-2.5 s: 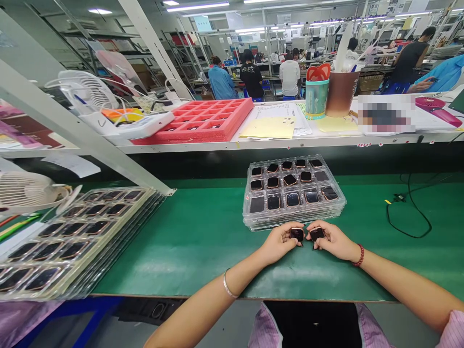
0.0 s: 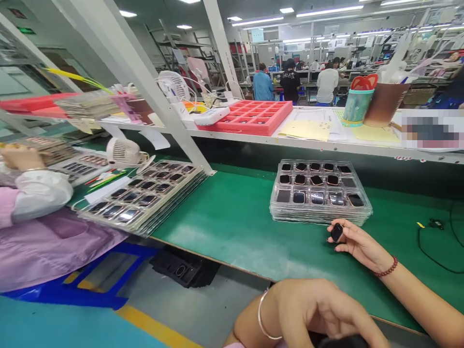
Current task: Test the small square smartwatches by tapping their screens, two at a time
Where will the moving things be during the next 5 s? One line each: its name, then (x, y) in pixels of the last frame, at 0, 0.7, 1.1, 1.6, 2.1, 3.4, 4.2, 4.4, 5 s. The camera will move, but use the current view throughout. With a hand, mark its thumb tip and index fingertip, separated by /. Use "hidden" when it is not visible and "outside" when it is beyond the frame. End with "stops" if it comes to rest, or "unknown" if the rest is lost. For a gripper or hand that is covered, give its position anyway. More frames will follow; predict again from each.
square black smartwatch with rose-gold rim: hidden (305, 232) (313, 234) (254, 309) (310, 236) (321, 229) (322, 236) stops
square black smartwatch with rose-gold rim: (336, 232) (340, 251) (335, 236) (418, 301) (365, 244) (337, 230) (338, 235) stops
right hand: (342, 230)/(334, 224) (352, 249)/(331, 240) (336, 242)/(327, 227) (402, 298)/(366, 254) (374, 262)/(348, 233) (340, 233)/(331, 219) (342, 239)/(332, 226) (341, 240)/(332, 227) (339, 241)/(331, 229)

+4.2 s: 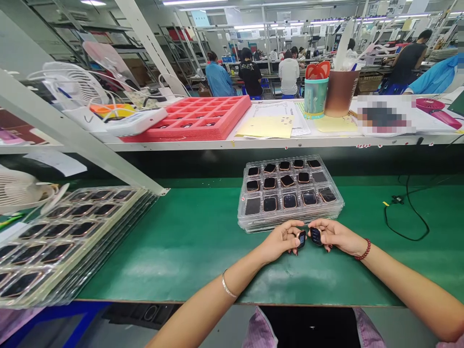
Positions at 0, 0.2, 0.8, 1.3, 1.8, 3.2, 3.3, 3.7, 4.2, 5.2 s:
square black smartwatch with rose-gold rim: (301, 240) (302, 240) (302, 240) (300, 236) (299, 240) (251, 206) stops
square black smartwatch with rose-gold rim: (315, 236) (315, 237) (313, 238) (315, 233) (314, 237) (320, 177) stops
square black smartwatch with rose-gold rim: (270, 204) (270, 204) (270, 204) (270, 204) (270, 204) (295, 236) (297, 239) (296, 237) (295, 232) (294, 233)
square black smartwatch with rose-gold rim: (289, 201) (289, 201) (289, 201) (289, 201) (289, 201) (309, 240) (311, 238) (316, 236) (313, 234) (312, 232)
left hand: (302, 243)/(304, 226) (303, 243)/(304, 227) (303, 244)/(303, 230) (303, 240)/(305, 229) (301, 247)/(306, 235) (296, 248)/(300, 247) (298, 246)/(301, 245) (300, 234)/(303, 232) (293, 232)/(301, 223) (296, 240)/(301, 226)
right hand: (320, 241)/(310, 227) (319, 242)/(309, 228) (317, 243)/(308, 230) (316, 238)/(307, 225) (315, 246)/(307, 237) (310, 243)/(304, 241) (312, 242)/(304, 237) (313, 231)/(309, 232) (318, 234)/(306, 224) (316, 232)/(305, 222)

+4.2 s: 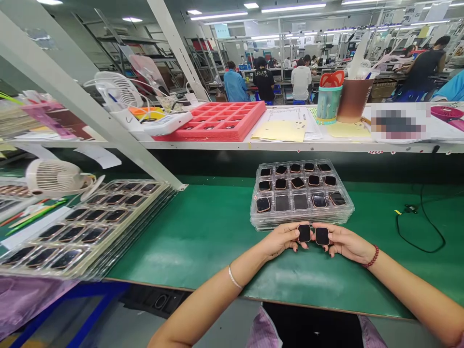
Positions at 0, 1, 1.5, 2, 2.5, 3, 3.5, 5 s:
left hand: (302, 232)/(310, 224) (304, 240)/(310, 227) (305, 237)/(309, 228) (301, 247)/(308, 230) (306, 246)/(308, 231) (301, 244)/(308, 228) (308, 247)/(308, 230) (302, 246)/(309, 229)
right hand: (327, 236)/(315, 225) (325, 234)/(314, 223) (324, 234)/(315, 224) (323, 232)/(318, 230) (323, 245)/(316, 231) stops

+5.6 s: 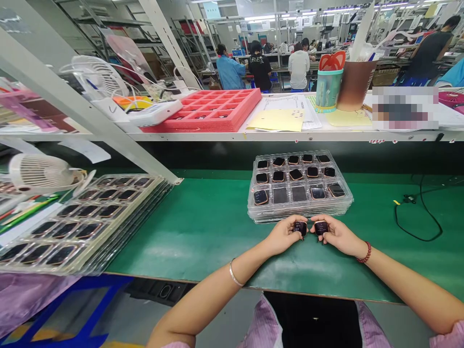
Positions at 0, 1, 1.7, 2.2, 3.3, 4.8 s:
left hand: (301, 238)/(308, 222) (301, 238)/(309, 222) (302, 238)/(309, 223) (301, 238)/(308, 223) (302, 223)/(307, 225) (304, 232)/(309, 227)
right hand: (319, 236)/(312, 221) (319, 227)/(312, 225) (319, 227)/(312, 225) (320, 236)/(312, 221) (322, 224)/(312, 225) (319, 230)/(312, 227)

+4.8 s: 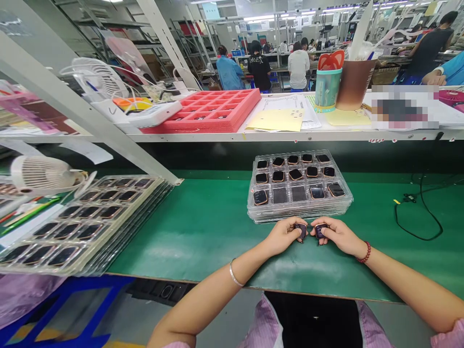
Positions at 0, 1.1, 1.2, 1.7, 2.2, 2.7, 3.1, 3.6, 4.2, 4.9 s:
right hand: (318, 230)/(312, 227) (319, 234)/(310, 224) (319, 235)/(310, 225) (320, 236)/(310, 225) (321, 237)/(310, 225) (322, 239)/(310, 224) (320, 234)/(310, 224) stops

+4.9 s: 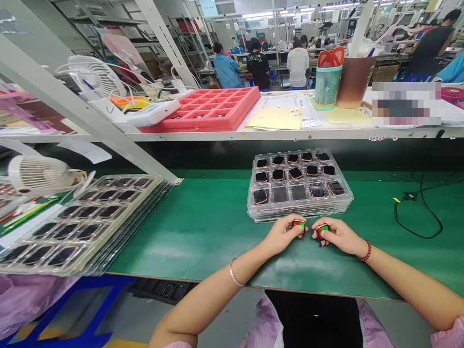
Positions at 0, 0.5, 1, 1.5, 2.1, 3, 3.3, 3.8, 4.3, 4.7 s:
square black smartwatch with rose-gold rim: (323, 231) (321, 228) (320, 228) (322, 230) (325, 231) (320, 229) (319, 229) (319, 229) (319, 228) (325, 221)
left hand: (306, 227)/(307, 224) (303, 233)/(306, 221) (303, 234)/(306, 221) (302, 233)/(308, 218) (304, 227)/(310, 225) (303, 227)/(309, 221) (304, 233)/(309, 222) (303, 236)/(307, 221) (303, 237)/(307, 220) (300, 230)/(309, 219)
right hand: (318, 233)/(312, 230) (319, 236)/(312, 225) (322, 237)/(311, 225) (321, 239)/(312, 228) (319, 234)/(317, 235) (322, 237)/(311, 226) (324, 238)/(311, 225) (322, 239)/(310, 226) (321, 240)/(310, 223) (330, 223)/(316, 214)

